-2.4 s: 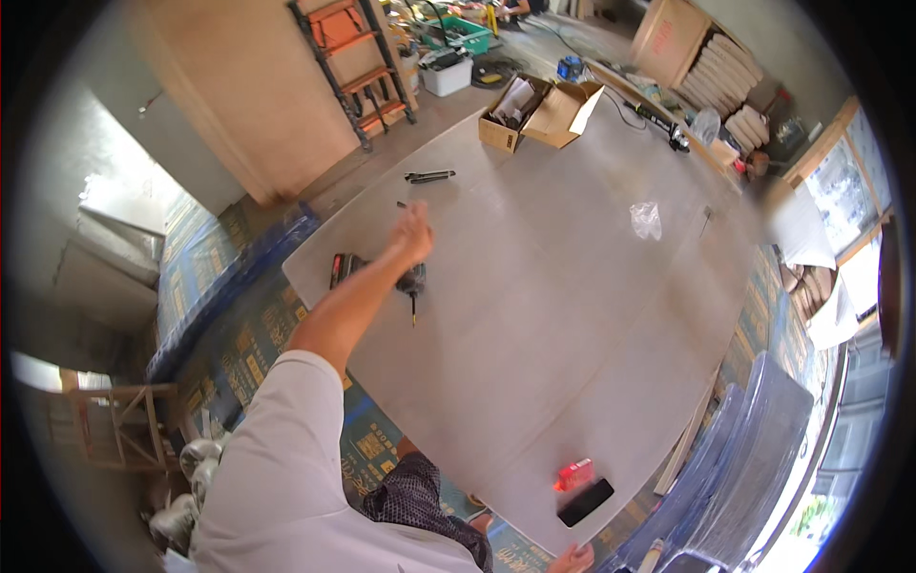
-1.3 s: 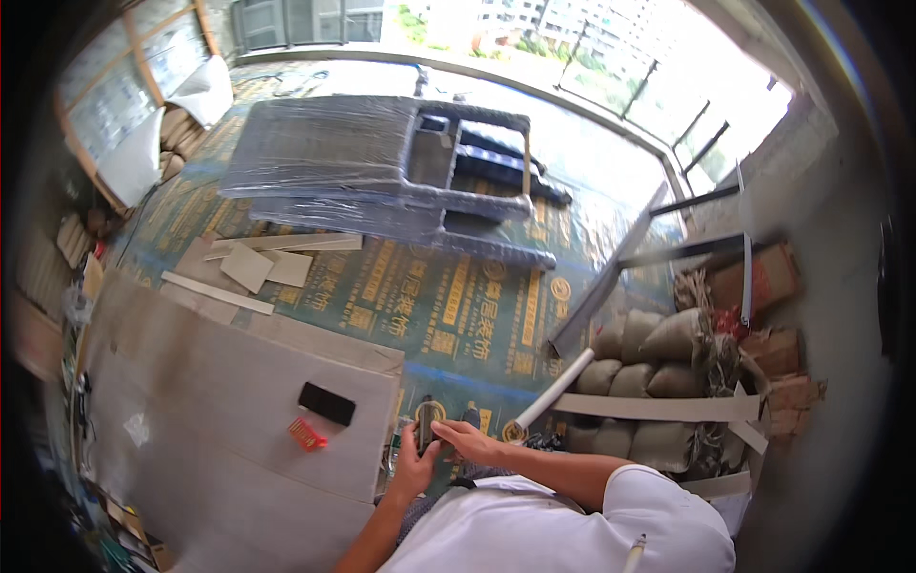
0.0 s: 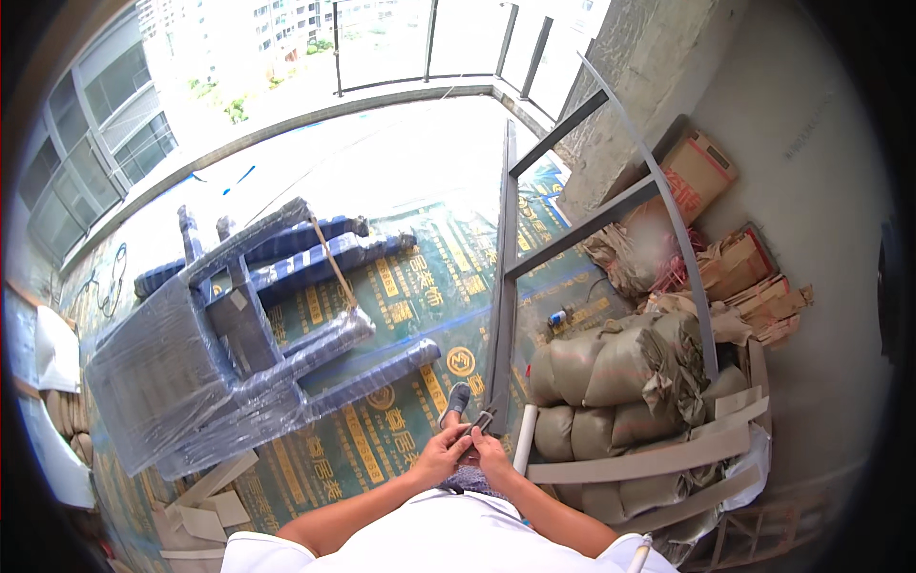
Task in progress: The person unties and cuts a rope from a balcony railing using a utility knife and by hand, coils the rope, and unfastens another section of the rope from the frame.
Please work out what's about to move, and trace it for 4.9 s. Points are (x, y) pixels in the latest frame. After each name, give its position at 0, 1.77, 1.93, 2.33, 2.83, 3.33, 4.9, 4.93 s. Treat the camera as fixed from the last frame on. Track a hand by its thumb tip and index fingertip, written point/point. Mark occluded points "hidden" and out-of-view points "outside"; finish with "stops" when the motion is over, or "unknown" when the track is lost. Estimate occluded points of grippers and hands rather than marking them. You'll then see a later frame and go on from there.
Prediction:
black and silver utility knife: (478, 427) (511, 43) (502, 41) (515, 66) (520, 49) (507, 16) outside outside
long beige rope: hidden (424, 69) (424, 69) (424, 69) (424, 69) (424, 69) (502, 13) (503, 13)
left hand: (465, 437)/(472, 429) (400, 178)/(399, 183) (408, 172)/(404, 177) (429, 110)/(427, 114) (442, 70)/(440, 74) (476, 27)/(475, 27) (500, 10)/(499, 14) (501, 10)/(499, 13)
right hand: (473, 432)/(458, 440) (516, 117)/(514, 118) (509, 111)/(506, 113) (525, 119)/(526, 122) (526, 96)/(526, 97) (516, 57)/(515, 59) (506, 13)/(506, 16) (506, 13)/(507, 16)

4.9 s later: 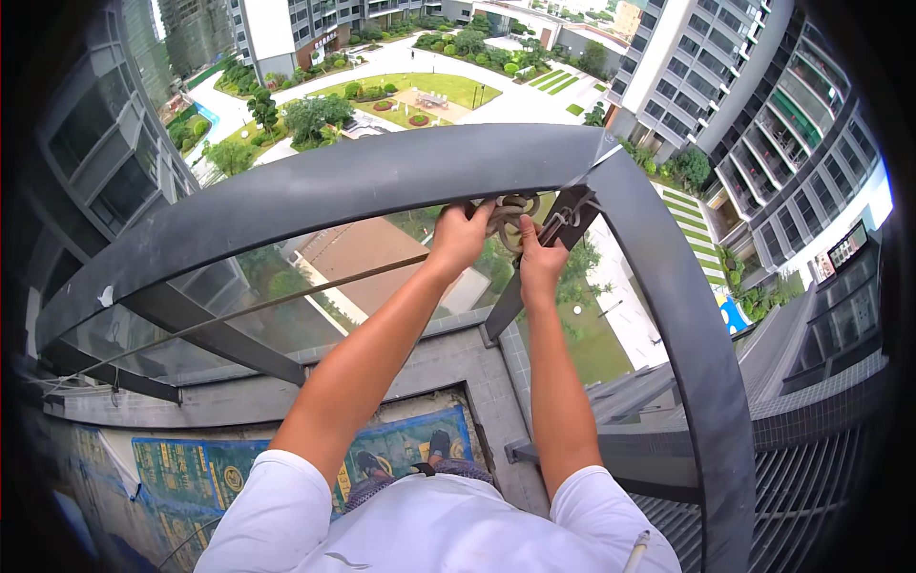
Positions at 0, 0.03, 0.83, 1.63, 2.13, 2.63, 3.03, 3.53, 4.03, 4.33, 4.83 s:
black and silver utility knife: (545, 236) (552, 237) (515, 241) (530, 251) (534, 248) (560, 233) (556, 229) (562, 258) (492, 265) (485, 255) (534, 251)
long beige rope: (504, 222) (511, 222) (497, 220) (489, 244) (507, 220) (506, 221) (519, 219) (491, 232) (348, 275) (325, 273) (380, 243)
left hand: (496, 204)/(486, 222) (497, 207)/(486, 224) (489, 217)/(487, 235) (442, 313)/(475, 296) (488, 244)/(484, 206) (488, 232)/(486, 218) (507, 218)/(498, 203) (443, 238)/(447, 231) (174, 377)/(171, 373) (135, 386)/(139, 387) (245, 323)/(224, 289)
right hand: (526, 221)/(526, 233) (531, 221)/(530, 235) (511, 214)/(506, 224) (521, 229)/(519, 239) (520, 231)/(518, 244) (538, 228)/(546, 247) (538, 221)/(538, 219) (541, 237)/(537, 241) (501, 231)/(477, 241) (493, 216)/(473, 232) (539, 228)/(535, 236)

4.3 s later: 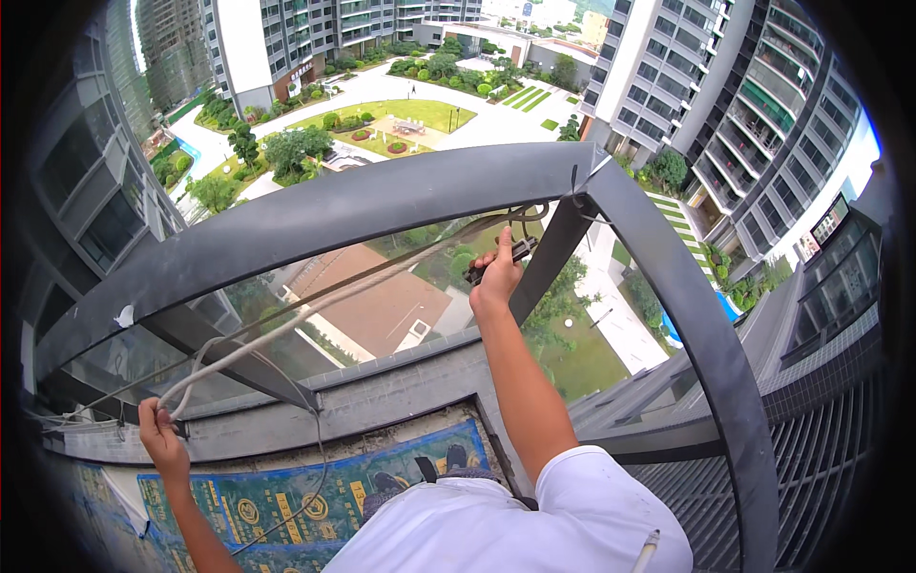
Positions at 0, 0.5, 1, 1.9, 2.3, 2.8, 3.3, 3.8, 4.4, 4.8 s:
black and silver utility knife: (502, 262) (541, 257) (572, 285) (572, 313) (581, 335) (567, 346) (585, 322) (601, 235) (594, 328) (532, 345)
long beige rope: (365, 284) (401, 260) (416, 272) (526, 218) (537, 227) (535, 236) (532, 233) (539, 233) (505, 278) (373, 423)
left hand: (159, 410)/(164, 411) (278, 340)/(256, 307) (380, 323)/(367, 296) (523, 243)/(514, 240) (533, 241)/(535, 243) (540, 260)/(539, 271) (534, 258)/(528, 266) (539, 259)/(533, 267) (507, 307)/(501, 317) (379, 446)/(379, 452)
right hand: (507, 227)/(489, 243) (544, 236)/(540, 243) (573, 265)/(570, 274) (569, 293)/(561, 295) (572, 317)/(564, 322) (562, 329)/(553, 339) (592, 333)/(582, 321) (596, 244)/(621, 247) (597, 333)/(610, 336) (523, 358)/(531, 373)

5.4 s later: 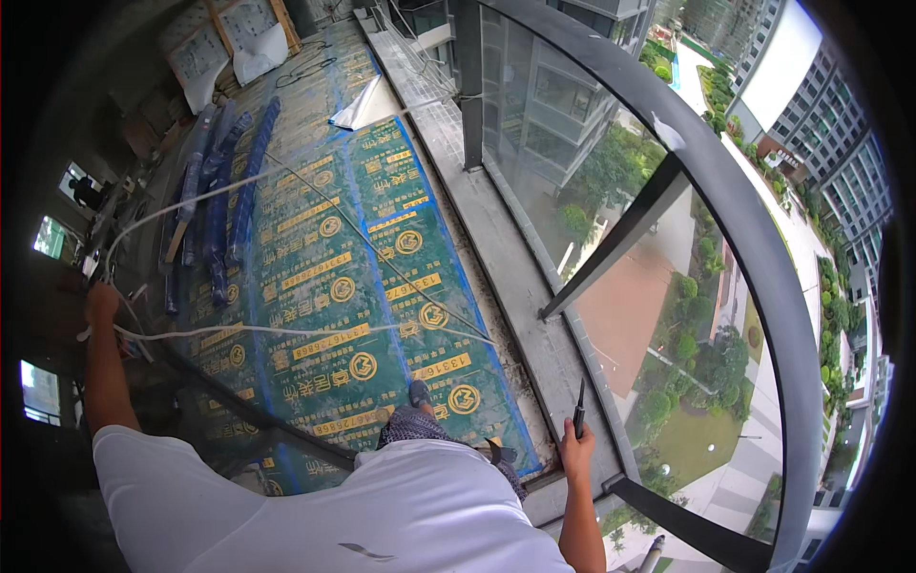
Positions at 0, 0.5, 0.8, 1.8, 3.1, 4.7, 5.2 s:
black and silver utility knife: (580, 413) (550, 373) (552, 331) (439, 126) (397, 46) (379, 3) (359, 1)
long beige rope: (215, 329) (255, 320) (298, 332) (287, 209) (263, 57) (287, 27) (282, 41)
left hand: (113, 296)/(111, 299) (220, 386)/(216, 386) (236, 412)/(234, 417) (246, 251)/(247, 257) (172, 107)/(173, 106) (282, 39)/(282, 41) (287, 44)/(286, 46)
right hand: (566, 419)/(566, 436) (540, 381)/(545, 396) (542, 338)/(548, 352) (437, 130)/(443, 136) (399, 40)/(398, 42) (378, 2)/(379, 8) (367, 3)/(367, 5)

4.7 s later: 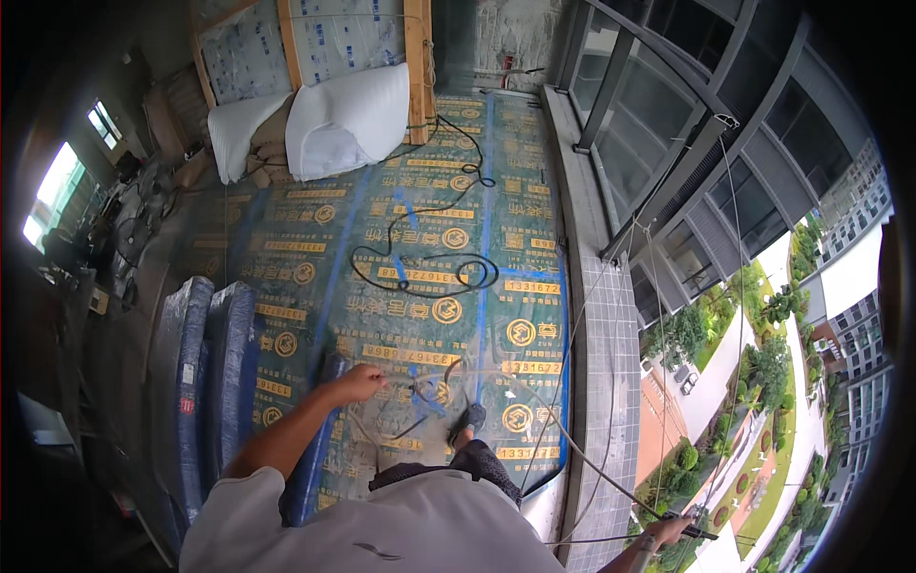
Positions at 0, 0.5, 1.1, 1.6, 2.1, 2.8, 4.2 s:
black and silver utility knife: (690, 529) (676, 387) (605, 203) (609, 311) (384, 15) (606, 312) (586, 134)
long beige rope: (415, 394) (381, 330) (430, 93) (509, 176) (456, 141) (416, 201) (452, 143)
left hand: (384, 382)/(383, 390) (399, 322)/(395, 331) (386, 13)/(387, 13) (359, 157)/(356, 159) (343, 165)/(341, 168) (390, 227)/(387, 233) (493, 161)/(492, 165)
right hand: (692, 510)/(679, 513) (683, 421)/(676, 415) (613, 217)/(606, 219) (604, 321)/(592, 328) (394, 17)/(394, 22) (590, 333)/(583, 342) (588, 153)/(582, 154)

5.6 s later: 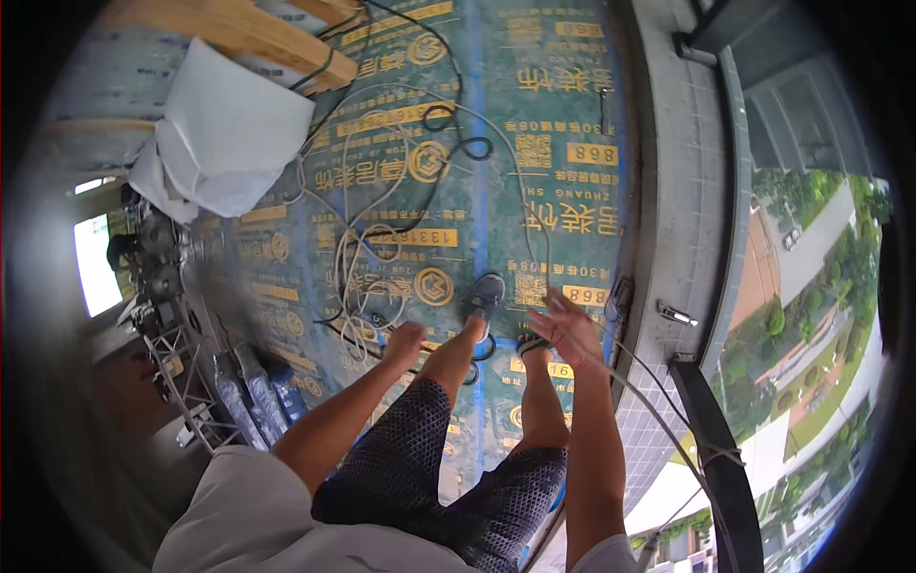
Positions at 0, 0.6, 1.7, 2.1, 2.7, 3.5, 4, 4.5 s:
long beige rope: (522, 244) (323, 307) outside outside outside outside (213, 559) (168, 491)
left hand: (427, 339)/(420, 332) (350, 273)/(365, 262) (530, 412)/(531, 404) (387, 539)/outside outside outside/(318, 548) (211, 484)/(234, 473) (167, 406)/(201, 428)
right hand: (554, 311)/(546, 291) (621, 542)/(605, 524) outside unknown

